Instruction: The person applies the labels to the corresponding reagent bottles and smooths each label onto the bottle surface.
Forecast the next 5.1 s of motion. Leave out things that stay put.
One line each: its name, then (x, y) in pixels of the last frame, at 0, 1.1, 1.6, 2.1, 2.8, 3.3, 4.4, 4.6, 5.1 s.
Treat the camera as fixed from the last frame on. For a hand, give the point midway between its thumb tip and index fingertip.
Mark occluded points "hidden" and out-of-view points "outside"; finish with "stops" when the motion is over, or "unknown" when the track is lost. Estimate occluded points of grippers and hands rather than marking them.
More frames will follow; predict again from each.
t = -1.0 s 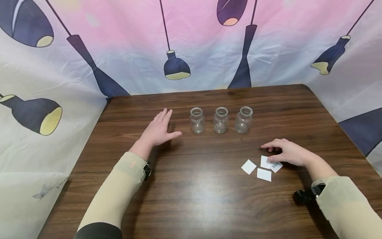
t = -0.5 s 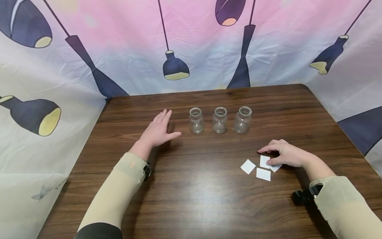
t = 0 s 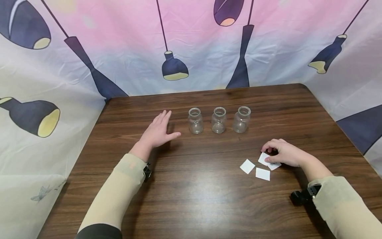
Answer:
white printed adhesive label: (264, 159) (263, 149) (251, 142) (243, 141) (232, 141) (224, 140) (218, 138) (217, 137) (214, 135)
right hand: (260, 157) (263, 146) (251, 139) (243, 138) (232, 138) (225, 136) (218, 134) stops

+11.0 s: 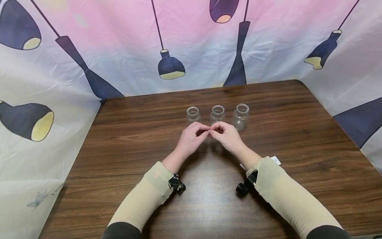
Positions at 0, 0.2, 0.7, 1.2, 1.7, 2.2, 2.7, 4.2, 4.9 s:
white printed adhesive label: hidden hidden hidden hidden hidden (208, 133) (207, 132) (203, 127) (202, 128)
left hand: (205, 131) (205, 131) (206, 133) (204, 133) (204, 134) (201, 134) (199, 132) (192, 129) (190, 129)
right hand: (206, 131) (206, 132) (207, 133) (207, 134) (206, 134) (206, 135) (207, 134) (214, 131) (217, 131)

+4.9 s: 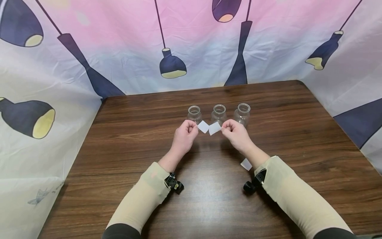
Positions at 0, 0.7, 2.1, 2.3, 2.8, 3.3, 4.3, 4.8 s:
white label backing paper: (215, 128) (220, 127) (223, 144) (223, 146) (225, 147) (222, 151) stops
right hand: (218, 130) (222, 129) (225, 146) (227, 146) (229, 148) (228, 148) (213, 127) (202, 128)

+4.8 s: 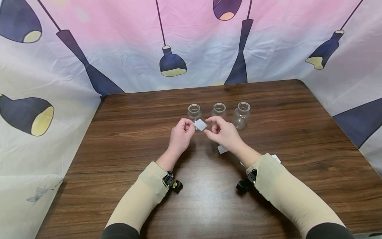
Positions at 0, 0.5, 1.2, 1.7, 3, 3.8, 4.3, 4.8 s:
left hand: (188, 126) (188, 126) (190, 127) (193, 127) (200, 128) (200, 128) (199, 129) (197, 130)

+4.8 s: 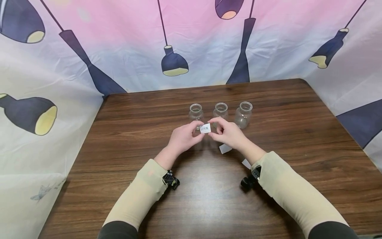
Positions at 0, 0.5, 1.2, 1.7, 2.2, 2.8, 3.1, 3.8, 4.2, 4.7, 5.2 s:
white printed adhesive label: (205, 128) (203, 129) (202, 126) (200, 127) (198, 127) stops
left hand: (199, 130) (196, 130) (194, 127) (190, 127) (188, 126) stops
right hand: (205, 129) (203, 127) (203, 125) (200, 126) (199, 126) stops

